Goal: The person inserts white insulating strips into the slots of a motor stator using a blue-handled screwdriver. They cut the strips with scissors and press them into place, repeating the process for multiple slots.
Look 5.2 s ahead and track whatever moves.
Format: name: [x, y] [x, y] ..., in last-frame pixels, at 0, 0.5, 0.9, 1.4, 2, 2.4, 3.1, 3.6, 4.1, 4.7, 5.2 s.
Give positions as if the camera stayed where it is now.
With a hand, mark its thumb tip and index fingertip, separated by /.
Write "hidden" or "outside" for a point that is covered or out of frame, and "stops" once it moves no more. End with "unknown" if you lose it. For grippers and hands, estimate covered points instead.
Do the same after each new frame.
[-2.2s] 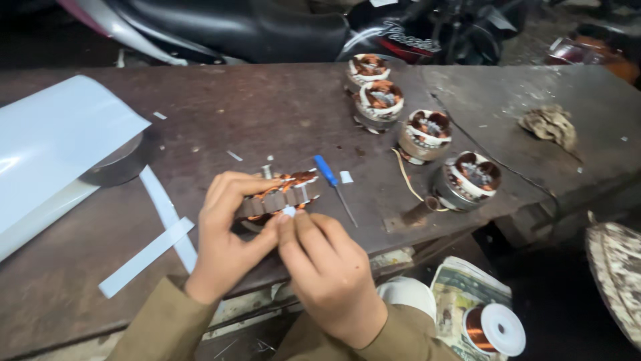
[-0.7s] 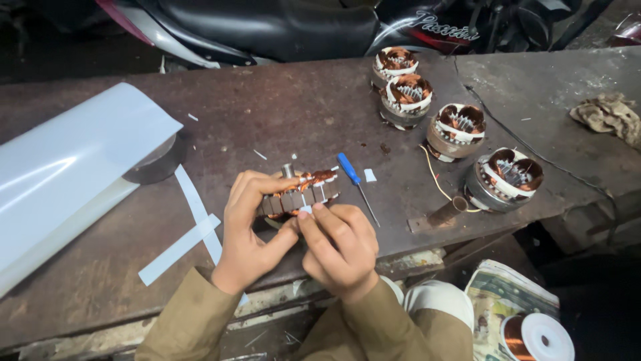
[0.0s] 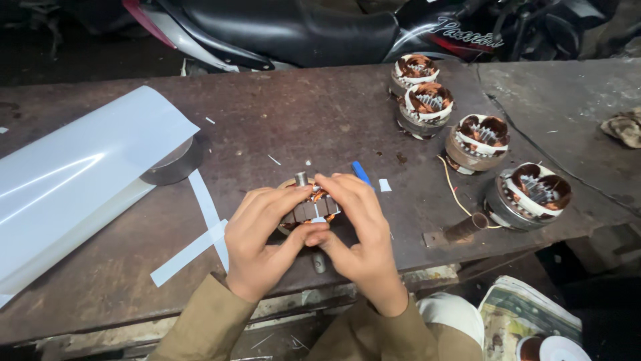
flat copper-wound stator on a shaft: [309, 209] [308, 209] [306, 209] [299, 209] [295, 207] [294, 205] [298, 207] stops
blue-handled screwdriver: [369, 186] [369, 186] [367, 190] [383, 186] [399, 230] [394, 212] [396, 211] [383, 230] [371, 247] [364, 246] [370, 257]
left hand: [317, 225]/[303, 190] [320, 221]/[303, 190] [320, 224]/[305, 194] [294, 224]/[286, 198] [311, 224]/[293, 193] [306, 223]/[291, 193] [310, 221]/[293, 195] [306, 223]/[292, 195] [304, 222]/[286, 197] [305, 229]/[294, 197] [307, 226]/[296, 196]
right hand: [308, 233]/[321, 179] [304, 227]/[320, 182] [367, 193]/[384, 188] [387, 193]/[392, 194] [378, 221]/[420, 194] [377, 204]/[404, 191] [382, 201]/[400, 195] [367, 209]/[388, 208] [361, 230]/[377, 232] [338, 238]/[366, 236] [346, 245]/[372, 247]

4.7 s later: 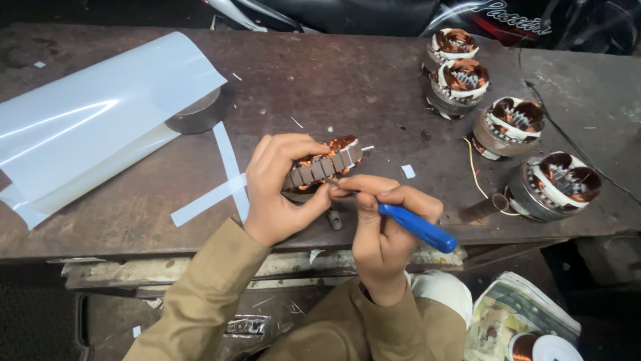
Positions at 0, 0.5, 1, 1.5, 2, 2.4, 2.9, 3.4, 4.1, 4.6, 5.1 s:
blue-handled screwdriver: [386, 210] [389, 221] [386, 208] [403, 203] [416, 189] [400, 214] [398, 176] stops
short white insulating strip: [208, 200] [208, 200] [208, 200] [208, 200] [208, 200] [208, 200] [209, 204] [179, 217] [211, 208] [205, 184] [228, 209]
metal scissors: hidden hidden hidden hidden hidden hidden hidden hidden hidden [267, 264] [231, 274]
left hand: [326, 187]/[320, 152] [329, 184]/[322, 151] [325, 186]/[322, 153] [325, 185]/[320, 152] [327, 186]/[320, 155] [327, 187]/[320, 157] [204, 274]/[193, 223] [146, 248]/[140, 228] [167, 240]/[161, 222] [158, 220]/[152, 203] [186, 232]/[183, 217]
right hand: [361, 196]/[390, 198] [367, 206]/[394, 211] [364, 190]/[392, 193] [385, 192]/[407, 193] [402, 178]/[421, 176] [385, 191]/[402, 193] [389, 176]/[397, 160] [368, 239]/[370, 230] outside/[353, 347] [281, 322]/[276, 304] [221, 316]/[234, 314]

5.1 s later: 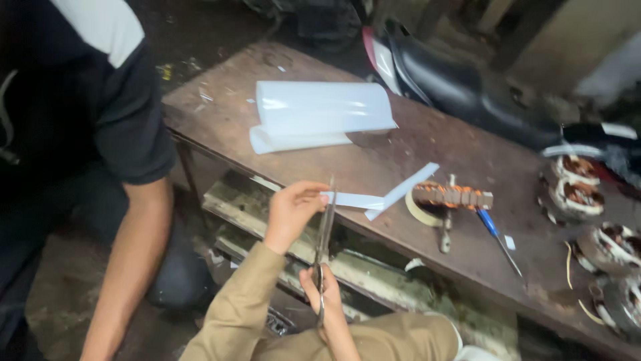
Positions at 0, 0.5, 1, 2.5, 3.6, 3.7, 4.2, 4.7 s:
short white insulating strip: [353, 201] [355, 198] [356, 190] [361, 188] stops
metal scissors: [322, 251] [324, 251] [321, 253] [337, 357] stops
left hand: [327, 200]/[328, 189] [326, 197]/[327, 186] [327, 197]/[327, 185] [362, 302]/[363, 300] [364, 294]/[366, 287] [365, 299]/[368, 284] [367, 298]/[369, 296] [369, 298]/[369, 295]
right hand: [304, 277]/[310, 282] [300, 278]/[312, 285] [304, 290]/[315, 290] [368, 308]/[365, 302] [375, 301]/[373, 293] [379, 302]/[378, 292] [371, 304]/[372, 298] [371, 303]/[373, 295]

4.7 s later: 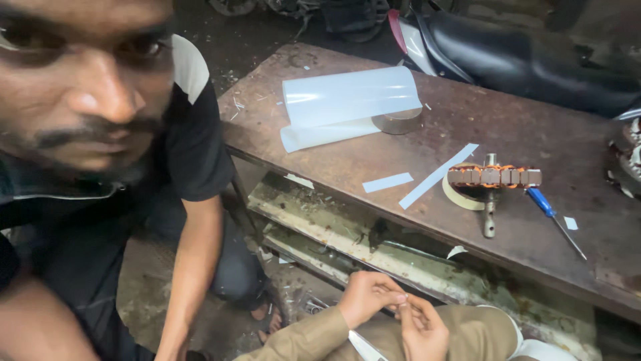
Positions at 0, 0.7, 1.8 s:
flat copper-wound stator on a shaft: [493, 178] [493, 178] [494, 194]
small folded white insulating piece: [405, 300] [482, 264] [529, 205]
left hand: [401, 297]/[401, 294] [475, 262]/[471, 251] [521, 204]/[528, 179]
right hand: [403, 303]/[405, 295] [490, 275]/[492, 269] [538, 219]/[543, 210]

